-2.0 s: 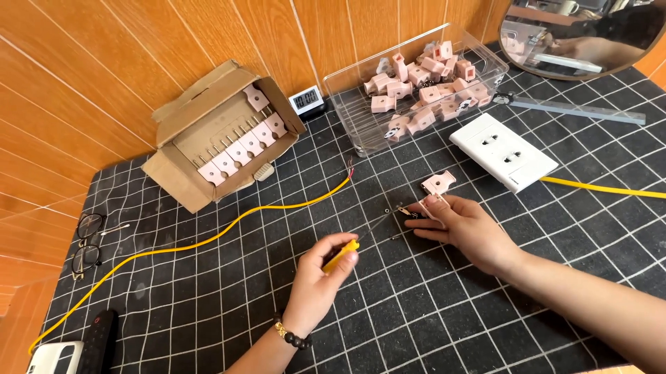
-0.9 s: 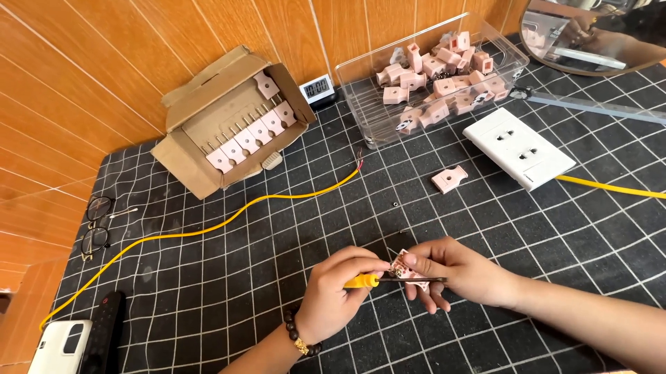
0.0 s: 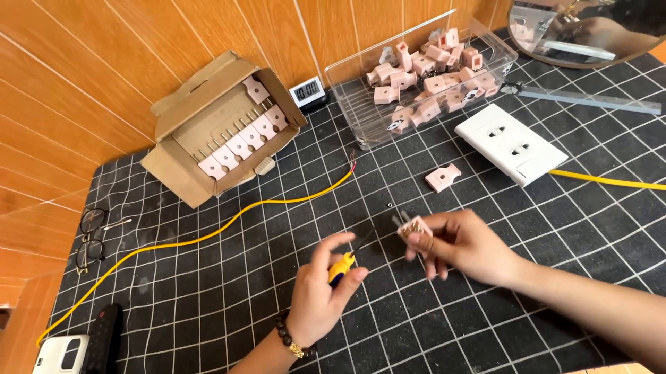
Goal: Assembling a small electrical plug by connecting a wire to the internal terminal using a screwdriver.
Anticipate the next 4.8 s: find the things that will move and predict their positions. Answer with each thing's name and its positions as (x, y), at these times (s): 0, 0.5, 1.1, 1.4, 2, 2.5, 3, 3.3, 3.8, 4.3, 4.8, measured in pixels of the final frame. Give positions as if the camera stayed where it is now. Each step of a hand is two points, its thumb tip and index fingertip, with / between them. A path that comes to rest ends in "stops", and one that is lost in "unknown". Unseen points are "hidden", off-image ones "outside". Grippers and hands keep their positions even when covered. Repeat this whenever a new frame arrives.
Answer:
yellow and blue screwdriver: (347, 261) (351, 258) (357, 249) (365, 251) (368, 251) (359, 246) (344, 230) (343, 229) (345, 238) stops
pink plug body with prongs: (415, 231) (421, 212) (420, 216) (423, 214) (421, 217) (424, 202) (456, 163) (457, 165) (408, 259) stops
pink plug cover: (442, 178) (442, 178) (442, 178) (442, 178) (442, 178) (442, 178) (442, 178) (441, 177) (404, 276) (387, 277) (381, 274)
left hand: (363, 273)/(351, 239) (351, 265)/(356, 248) (357, 260)/(363, 245) (362, 262)/(369, 242) (366, 260)/(365, 248) (356, 255)/(359, 234) (332, 249)/(348, 238) (341, 245)/(348, 236) (393, 289)/(401, 271) (383, 282)/(390, 259) (395, 287)/(383, 253)
right hand: (409, 242)/(403, 254) (415, 219)/(408, 227) (414, 225)/(419, 235) (418, 223)/(425, 238) (417, 227)/(424, 240) (422, 214)/(419, 220) (451, 159)/(442, 166) (453, 160)/(441, 168) (406, 257)/(391, 272) (407, 258)/(392, 270) (402, 261)/(388, 273)

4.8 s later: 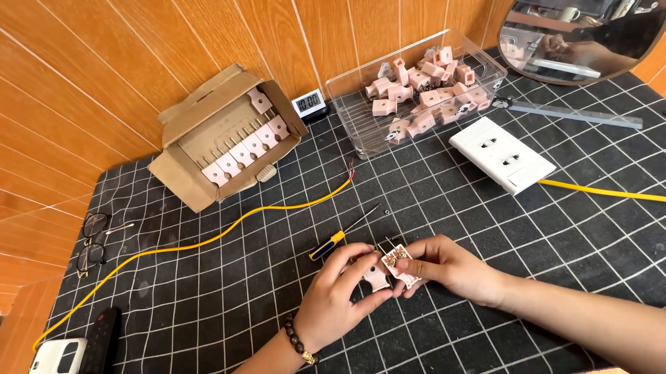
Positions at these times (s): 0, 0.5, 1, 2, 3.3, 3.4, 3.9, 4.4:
pink plug body with prongs: (401, 264) (406, 251) (411, 247) (398, 261) (400, 266) (408, 235) (404, 229) (396, 238)
pink plug cover: (376, 275) (381, 268) (392, 269) (388, 265) (395, 267) (405, 238) (403, 233) (395, 241)
left hand: (390, 290)/(378, 257) (387, 290)/(387, 259) (388, 288)/(393, 273) (388, 284)/(384, 264) (365, 263)/(365, 240) (371, 265)/(369, 243) (392, 292)/(399, 292) (403, 298)/(389, 296)
right hand: (397, 266)/(383, 277) (406, 252)/(386, 257) (412, 246)/(386, 249) (406, 246)/(381, 257) (399, 273)/(375, 262) (410, 242)/(386, 233) (404, 234)/(388, 224) (398, 256)/(381, 237)

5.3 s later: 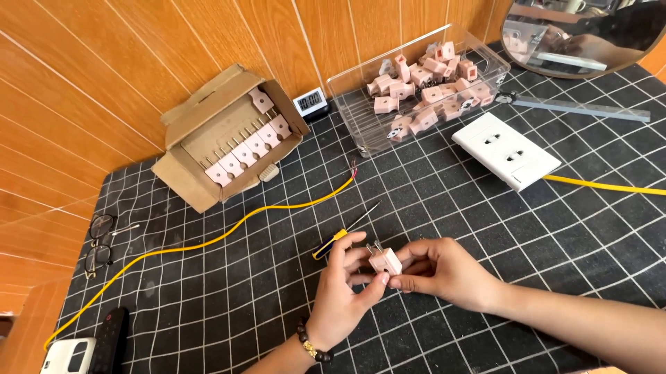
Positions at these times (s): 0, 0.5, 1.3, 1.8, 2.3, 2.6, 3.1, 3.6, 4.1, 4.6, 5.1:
yellow and blue screwdriver: (339, 236) (339, 236) (339, 236) (339, 236) (339, 236) (341, 234) (349, 240) (357, 262) (358, 254) (359, 263) (356, 265)
pink plug body with prongs: (388, 261) (385, 265) (374, 266) (391, 279) (386, 266) (411, 221) (420, 197) (417, 204) stops
pink plug cover: (383, 264) (381, 268) (370, 268) (387, 281) (383, 268) (411, 224) (420, 200) (416, 207) stops
left hand: (386, 277)/(367, 235) (385, 279)/(369, 237) (370, 271)/(355, 232) (386, 287)/(371, 237) (384, 281)/(368, 236) (338, 255)/(341, 223) (349, 253)/(348, 235) (361, 272)/(361, 251) (356, 262)/(365, 246) (362, 267)/(370, 249) (366, 276)/(360, 251)
right hand: (392, 287)/(385, 275) (390, 288)/(379, 277) (395, 272)/(403, 270) (393, 271)/(386, 278) (392, 287)/(380, 271) (416, 236)/(412, 229) (421, 210)/(419, 202) (419, 220)/(416, 209) (417, 227)/(418, 209) (416, 225)/(419, 211) (420, 220)/(418, 209)

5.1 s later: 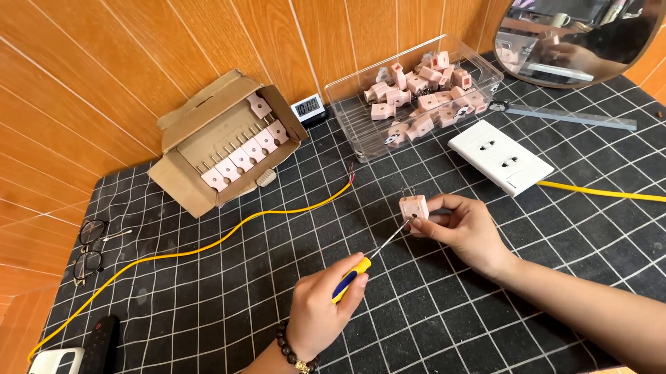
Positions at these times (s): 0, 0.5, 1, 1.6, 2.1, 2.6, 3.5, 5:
pink plug body with prongs: (414, 208) (413, 212) (414, 214) (413, 216) (412, 217) (411, 219) (412, 224) (407, 242)
pink plug cover: (413, 211) (410, 216) (410, 217) (408, 218) (408, 220) (407, 221) (408, 227) (403, 244)
left hand: (365, 280)/(359, 255) (364, 280)/(359, 258) (354, 271)/(369, 258) (355, 269)/(362, 259) (354, 269)/(357, 250) (350, 272)/(344, 241) (357, 274)/(361, 255) (371, 283)/(364, 277)
right hand: (418, 225)/(416, 214) (415, 233)/(417, 220) (412, 235)/(415, 218) (412, 237)/(417, 222) (412, 236)/(417, 224) (411, 237)/(415, 226) (411, 243)/(417, 235) (405, 258)/(412, 250)

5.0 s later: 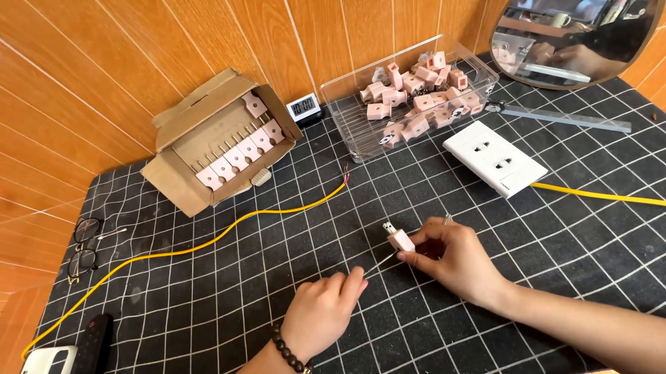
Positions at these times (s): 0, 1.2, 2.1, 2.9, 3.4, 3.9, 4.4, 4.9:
yellow and blue screwdriver: (362, 277) (357, 272) (358, 278) (343, 270) (345, 268) (351, 273) (352, 276) (350, 266)
pink plug body with prongs: (402, 242) (414, 212) (408, 222) (409, 227) (409, 225) (413, 207) (411, 215) (410, 215)
pink plug cover: (398, 244) (413, 215) (404, 225) (405, 229) (405, 227) (413, 210) (410, 218) (408, 218)
left hand: (365, 283)/(358, 277) (347, 274)/(371, 267) (364, 282)/(365, 262) (351, 276)/(344, 265) (344, 270)/(348, 258) (350, 286)/(350, 262) (353, 290)/(352, 265) (343, 275)/(355, 265)
right hand: (399, 258)/(406, 250) (419, 234)/(415, 216) (408, 243)/(412, 229) (408, 250)/(412, 228) (409, 246)/(414, 226) (418, 227)/(412, 208) (418, 236)/(412, 219) (418, 239)/(417, 217)

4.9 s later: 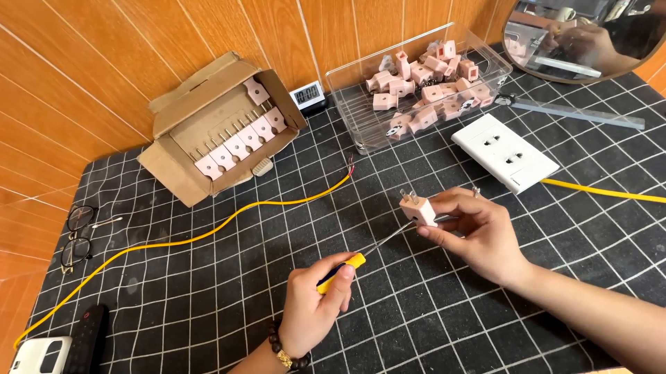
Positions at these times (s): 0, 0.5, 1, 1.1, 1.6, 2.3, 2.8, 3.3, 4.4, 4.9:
left hand: (349, 270)/(360, 260) (348, 265)/(365, 250) (350, 261)/(356, 242) (345, 259)/(354, 244) (352, 263)/(353, 243) (350, 263)/(348, 241) (341, 259)/(349, 246) (350, 269)/(343, 241) (353, 268)/(357, 255) (343, 262)/(348, 237)

